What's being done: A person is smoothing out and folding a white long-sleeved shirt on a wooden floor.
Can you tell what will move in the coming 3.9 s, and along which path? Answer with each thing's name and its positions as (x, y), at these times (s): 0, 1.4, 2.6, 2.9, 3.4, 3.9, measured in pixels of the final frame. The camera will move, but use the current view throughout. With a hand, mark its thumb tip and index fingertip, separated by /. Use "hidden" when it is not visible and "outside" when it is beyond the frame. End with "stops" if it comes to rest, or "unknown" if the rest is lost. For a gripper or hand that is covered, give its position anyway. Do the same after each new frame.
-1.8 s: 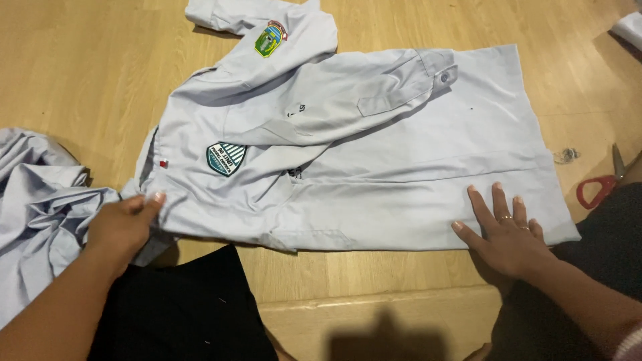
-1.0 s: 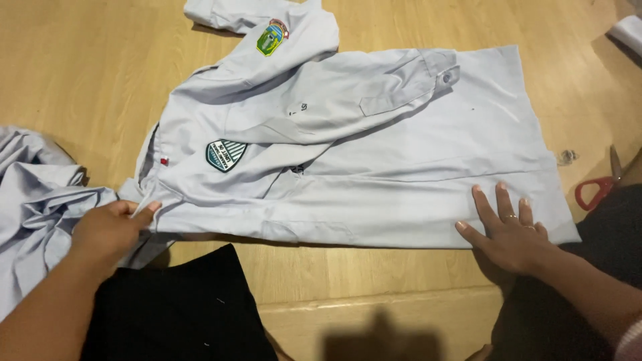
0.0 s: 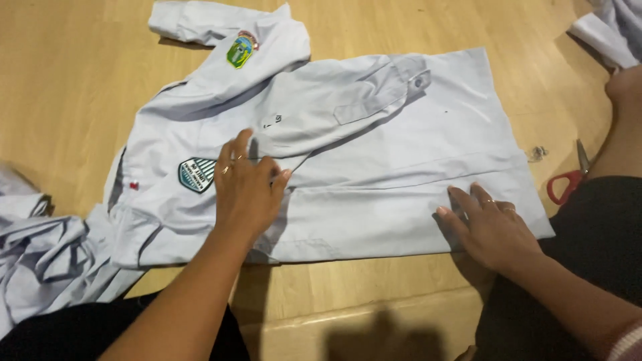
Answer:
left hand: (287, 173)/(277, 175) (321, 183)/(322, 190) (289, 159)/(285, 154) (291, 207)/(295, 202) (256, 186)/(240, 173) (405, 232)/(402, 192)
right hand: (442, 213)/(450, 187) (410, 242)/(418, 205) (410, 183)/(412, 181) (388, 109)/(389, 119) (435, 192)/(443, 202) (453, 184)/(466, 186)

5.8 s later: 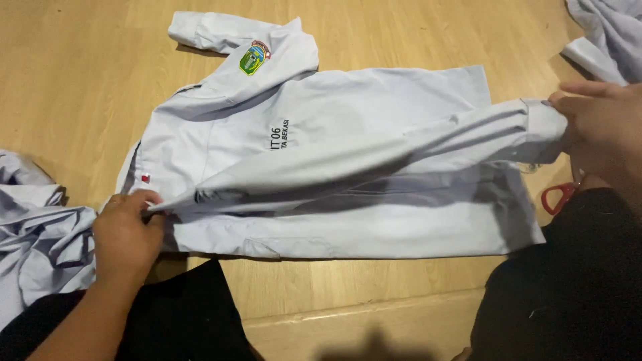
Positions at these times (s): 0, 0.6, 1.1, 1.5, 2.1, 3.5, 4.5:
left hand: (155, 217)/(154, 206) (170, 213)/(147, 212) (215, 171)/(211, 184) (201, 216)/(193, 206) (227, 200)/(209, 211) (212, 218)/(200, 226) (242, 226)/(200, 220)
right hand: (566, 93)/(547, 96) (536, 138)/(527, 140) (533, 141)/(526, 141) (541, 149)/(528, 144) (510, 171)/(520, 188) (494, 187)/(514, 215) (488, 192)/(523, 169)

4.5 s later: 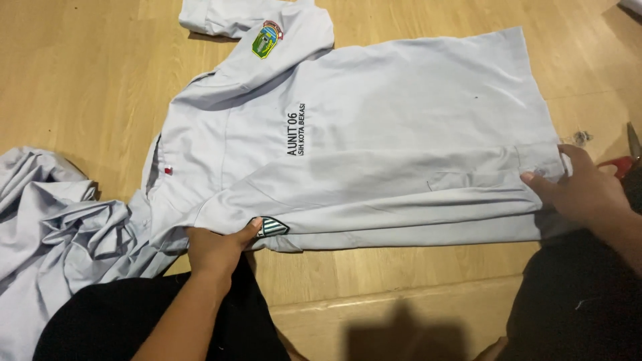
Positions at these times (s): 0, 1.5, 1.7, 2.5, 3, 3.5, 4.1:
left hand: (261, 219)/(220, 214) (183, 217)/(186, 231) (182, 212)/(161, 233) (309, 205)/(282, 167) (347, 209)/(331, 170) (351, 214)/(330, 170) (354, 221)/(332, 177)
right hand: (525, 174)/(567, 146) (439, 217)/(429, 173) (435, 217)/(430, 174) (432, 216)/(427, 174) (436, 202)/(426, 170) (434, 190)/(433, 153) (447, 208)/(444, 165)

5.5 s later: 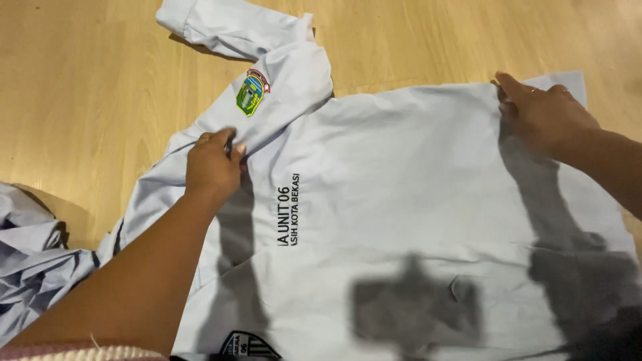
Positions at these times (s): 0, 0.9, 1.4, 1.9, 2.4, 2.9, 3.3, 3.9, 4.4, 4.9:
white long-sleeved shirt with patches: (356, 221) (358, 250) (357, 230) (344, 256) (336, 307) (333, 302) (334, 275) (337, 258) (341, 259) (345, 269)
left hand: (240, 146)/(234, 136) (184, 109)/(186, 126) (231, 129)/(235, 130) (77, 117)/(88, 141) (154, 299)/(120, 341) (141, 219)/(122, 247) (139, 179)/(122, 199) (137, 174)/(117, 191) (180, 195)/(175, 193) (229, 157)/(213, 148)
right hand: (512, 100)/(502, 77) (575, 171)/(577, 165) (553, 178)/(550, 173) (590, 169)/(590, 174) (627, 282)/(610, 270) (618, 290)/(598, 261) (583, 211)/(614, 208) (603, 146)/(614, 162) (502, 195)/(518, 158) (453, 266)/(442, 237)

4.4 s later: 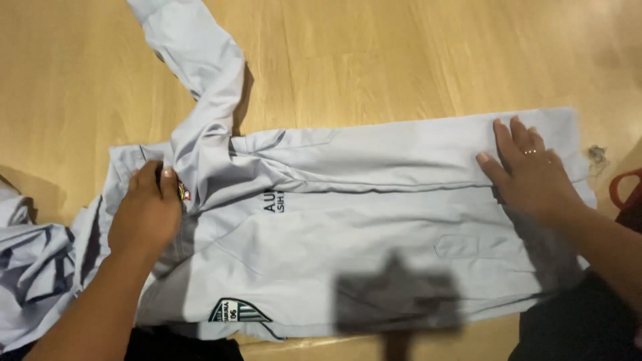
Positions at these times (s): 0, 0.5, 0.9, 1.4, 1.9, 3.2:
white long-sleeved shirt with patches: (329, 226) (333, 235) (294, 282) (269, 311) (322, 279) (349, 259)
left hand: (163, 165)/(158, 166) (212, 124)/(195, 116) (182, 293)/(202, 289) (194, 335)/(137, 225) (145, 266)/(135, 238) (286, 267)/(281, 228)
right hand: (484, 159)/(500, 123) (437, 225)/(426, 198) (310, 247)/(264, 178) (255, 310)/(270, 299) (544, 263)/(551, 235) (498, 241)/(495, 259)

